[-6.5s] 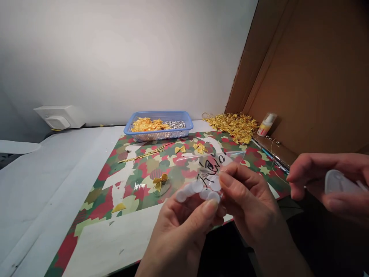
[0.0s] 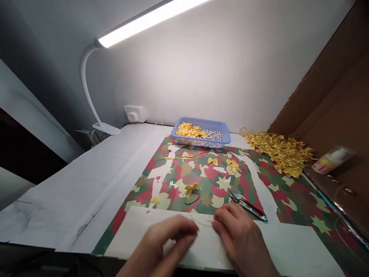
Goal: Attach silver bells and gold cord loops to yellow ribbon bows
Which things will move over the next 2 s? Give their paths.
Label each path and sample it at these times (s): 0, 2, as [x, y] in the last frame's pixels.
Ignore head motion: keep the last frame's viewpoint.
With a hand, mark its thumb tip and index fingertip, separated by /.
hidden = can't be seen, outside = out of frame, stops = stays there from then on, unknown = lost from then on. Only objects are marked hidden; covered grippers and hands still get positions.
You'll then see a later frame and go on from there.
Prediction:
yellow ribbon bow with bell and loop: [191, 190] [206, 233]
thin gold thread: [200, 220] [202, 265]

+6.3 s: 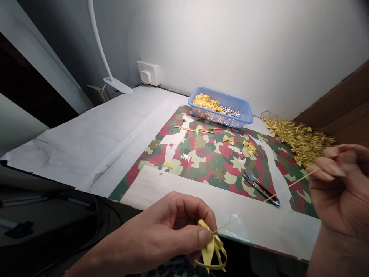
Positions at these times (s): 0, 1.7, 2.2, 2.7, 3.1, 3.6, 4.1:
yellow ribbon bow with bell and loop: [211, 245] [222, 218] [219, 216] [215, 213] [209, 215] [214, 193] [206, 191]
left hand: [219, 236]/[214, 240] [225, 232]/[220, 245] [217, 222]/[217, 238] [217, 214]/[216, 231] [209, 205]/[205, 227] [213, 208]/[220, 222] [201, 201]/[214, 214]
right hand: [330, 152]/[347, 151] [230, 218]/[220, 223] unknown

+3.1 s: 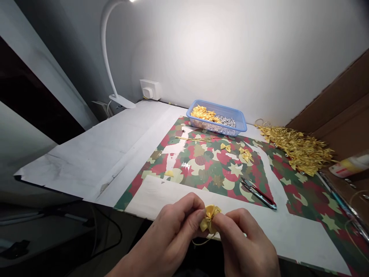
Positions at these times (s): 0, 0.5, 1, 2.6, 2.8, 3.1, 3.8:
yellow ribbon bow with bell and loop: [210, 219] [213, 198] [207, 197] [207, 206] [205, 214] [207, 220] [200, 210]
thin gold thread: hidden hidden hidden [226, 205] [228, 218] [234, 229] [231, 213]
left hand: [209, 209]/[206, 229] [213, 211]/[220, 224] [202, 206]/[214, 218] [211, 205]/[182, 213] [210, 213]/[195, 215] [211, 216]/[198, 215] [203, 204]/[204, 206]
right hand: [223, 224]/[212, 223] [216, 211]/[208, 207] [215, 208]/[206, 204] [252, 198]/[246, 210] [255, 209]/[246, 223] unknown

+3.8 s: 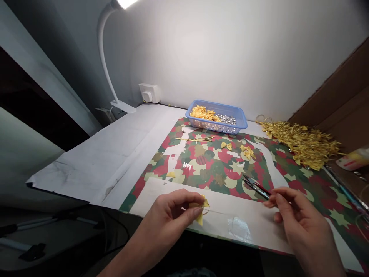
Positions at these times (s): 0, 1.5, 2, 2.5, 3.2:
yellow ribbon bow with bell and loop: [202, 209] hidden hidden [211, 206] [216, 212]
red and teal thread snips: [259, 189] hidden hidden hidden [255, 197]
thin gold thread: [234, 211] hidden hidden [229, 189] [229, 189]

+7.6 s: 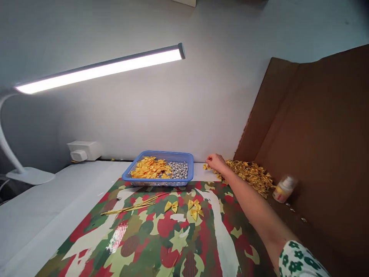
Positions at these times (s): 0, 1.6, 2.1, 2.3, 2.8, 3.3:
right hand: [205, 161]/[206, 159] [222, 210]/[223, 201] outside [197, 274]/outside [190, 262]/[192, 275] outside

